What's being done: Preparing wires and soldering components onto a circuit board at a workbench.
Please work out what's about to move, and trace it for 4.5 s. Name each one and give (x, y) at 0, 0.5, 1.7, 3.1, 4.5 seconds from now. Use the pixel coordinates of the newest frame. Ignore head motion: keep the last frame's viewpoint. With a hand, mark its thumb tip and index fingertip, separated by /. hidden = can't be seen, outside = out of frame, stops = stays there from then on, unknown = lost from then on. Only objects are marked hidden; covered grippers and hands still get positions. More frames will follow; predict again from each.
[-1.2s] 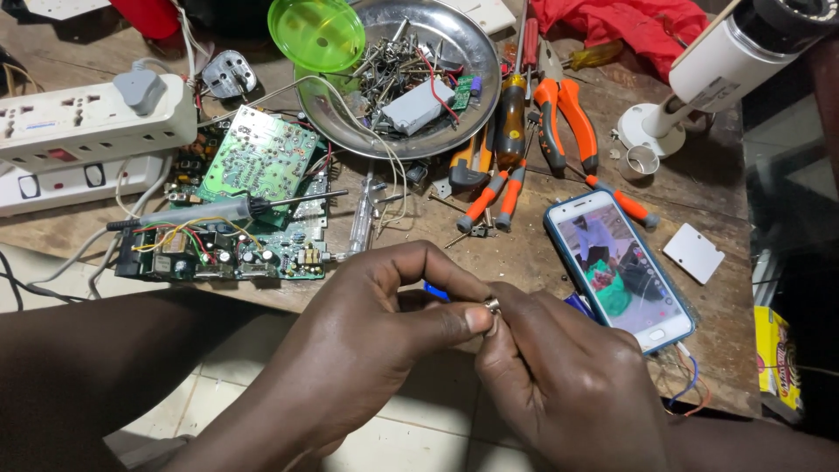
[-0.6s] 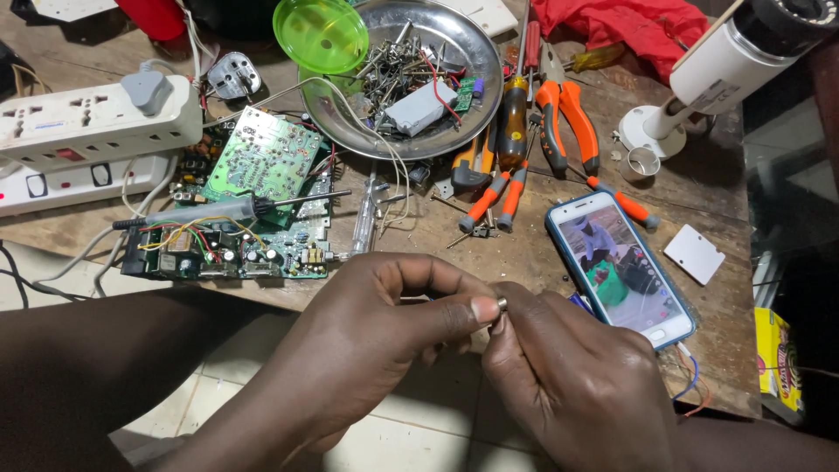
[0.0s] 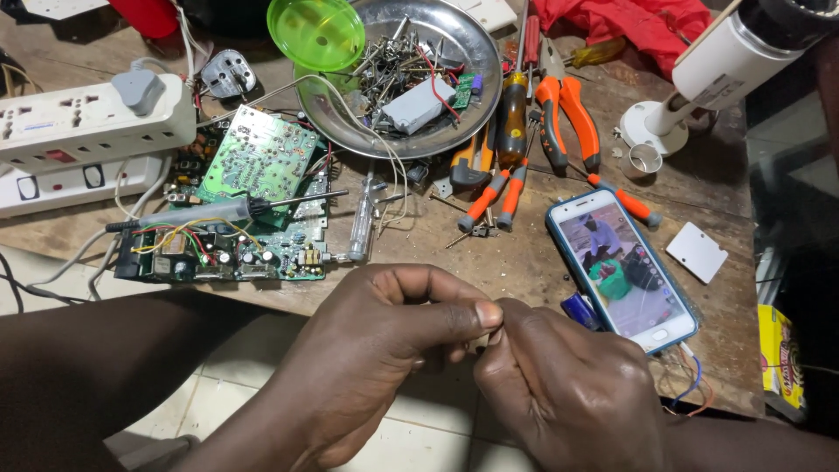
left hand: (495, 317)/(488, 322) (483, 301)/(492, 303) (484, 326)/(489, 328) (490, 320)/(493, 320) (495, 325)/(503, 299)
right hand: (504, 331)/(495, 336) (495, 315)/(491, 288) (491, 334)/(504, 362) (498, 334)/(501, 357) (509, 328)/(527, 363)

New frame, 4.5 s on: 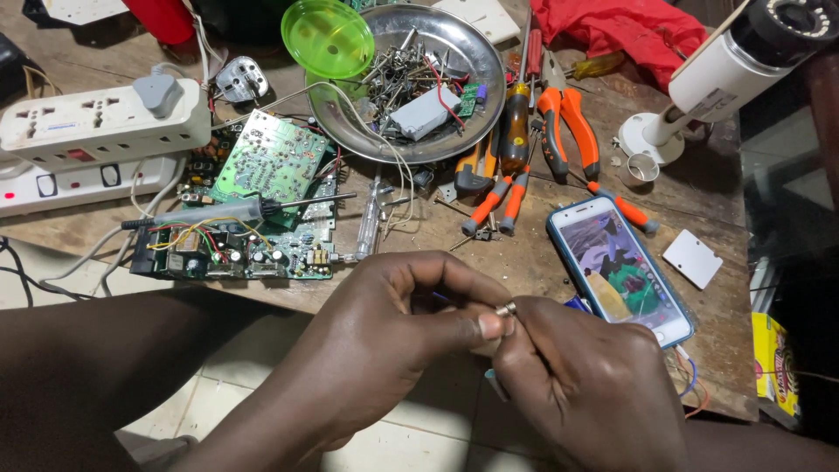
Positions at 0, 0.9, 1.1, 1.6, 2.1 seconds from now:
small metal connector: (506, 309) (363, 156) (341, 149) (402, 223) hidden
blue bottle cap: (442, 298) (442, 298) (442, 298) (443, 289) (474, 299)
small folded piece of sandpaper: (496, 384) (498, 281) (498, 281) hidden hidden
left hand: (501, 324)/(508, 299) (361, 171)/(385, 149) (348, 173)/(363, 151) (391, 238)/(407, 216) (395, 255)/(415, 244)
right hand: (514, 327)/(531, 362) (565, 130)/(579, 137) (512, 191)/(530, 189) (442, 300)/(444, 244) (460, 308)/(472, 291)

